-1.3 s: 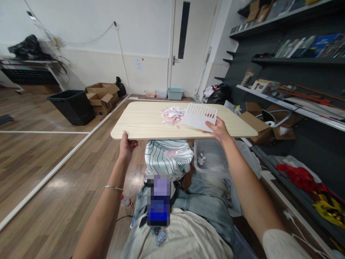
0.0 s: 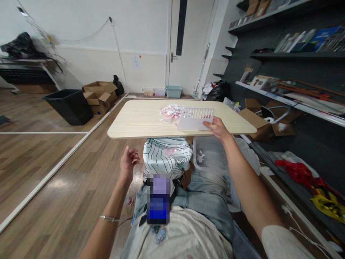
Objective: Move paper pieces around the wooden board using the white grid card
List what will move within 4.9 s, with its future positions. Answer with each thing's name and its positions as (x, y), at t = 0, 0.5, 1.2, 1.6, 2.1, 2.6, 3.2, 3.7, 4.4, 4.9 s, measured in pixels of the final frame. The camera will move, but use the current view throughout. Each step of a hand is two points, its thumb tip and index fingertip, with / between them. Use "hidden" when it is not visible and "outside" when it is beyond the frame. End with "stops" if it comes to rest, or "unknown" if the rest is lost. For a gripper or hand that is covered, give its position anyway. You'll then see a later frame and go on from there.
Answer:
left hand: (130, 145)/(137, 153) (157, 202)/(152, 186) (156, 203)/(152, 185) (156, 201)/(151, 185) (158, 200)/(152, 184) unknown

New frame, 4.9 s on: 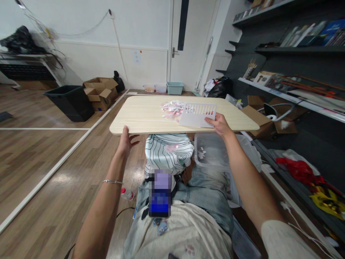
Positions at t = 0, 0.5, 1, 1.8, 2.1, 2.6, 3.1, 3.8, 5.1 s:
left hand: (128, 123)/(132, 126) (125, 121)/(129, 134) (134, 136)/(138, 147) (156, 197)/(153, 186) (156, 197)/(153, 186) (157, 197)/(153, 186) (157, 196)/(153, 186) (143, 171)/(145, 174) (127, 121)/(130, 131)

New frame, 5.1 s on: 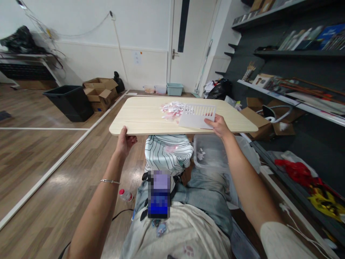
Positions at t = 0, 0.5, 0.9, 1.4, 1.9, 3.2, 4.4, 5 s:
white grid card: (197, 117) (197, 116) (197, 116) (202, 109) (200, 111) stops
right hand: (203, 120)/(204, 116) (202, 120)/(203, 115) (203, 119)/(203, 114) (206, 113)/(208, 109) (205, 114)/(206, 111) stops

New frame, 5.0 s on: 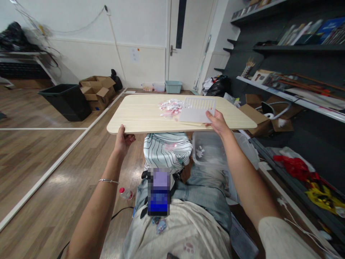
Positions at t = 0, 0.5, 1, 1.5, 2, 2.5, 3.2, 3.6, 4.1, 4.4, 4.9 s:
left hand: (124, 121)/(128, 131) (125, 121)/(128, 131) (124, 121)/(127, 130) (124, 121)/(128, 131) (124, 121)/(128, 131) (124, 121)/(127, 131) (125, 122)/(128, 131) (126, 131)/(125, 142) (115, 128)/(121, 138) (119, 120)/(122, 134) (122, 121)/(125, 131)

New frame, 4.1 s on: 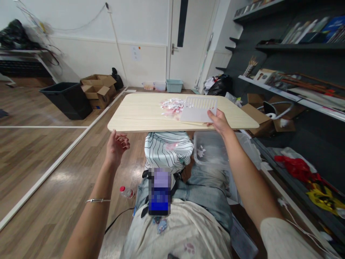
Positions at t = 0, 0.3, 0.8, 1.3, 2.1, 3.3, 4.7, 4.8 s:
left hand: (115, 126)/(122, 137) (119, 119)/(123, 132) (123, 119)/(126, 130) (122, 120)/(126, 130) (122, 119)/(126, 129) (141, 163)/(140, 165) (159, 193)/(151, 183) (159, 193)/(151, 183)

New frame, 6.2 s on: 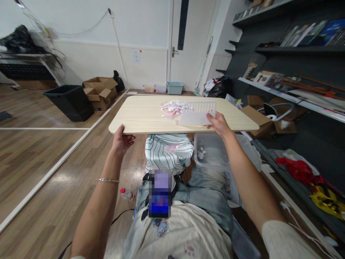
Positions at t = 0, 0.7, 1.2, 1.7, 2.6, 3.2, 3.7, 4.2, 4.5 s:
left hand: (124, 123)/(128, 131) (124, 123)/(128, 130) (123, 122)/(128, 130) (124, 122)/(128, 130) (124, 121)/(128, 129) (124, 121)/(127, 130) (127, 132)/(128, 144) (156, 192)/(152, 183) (159, 194)/(152, 183)

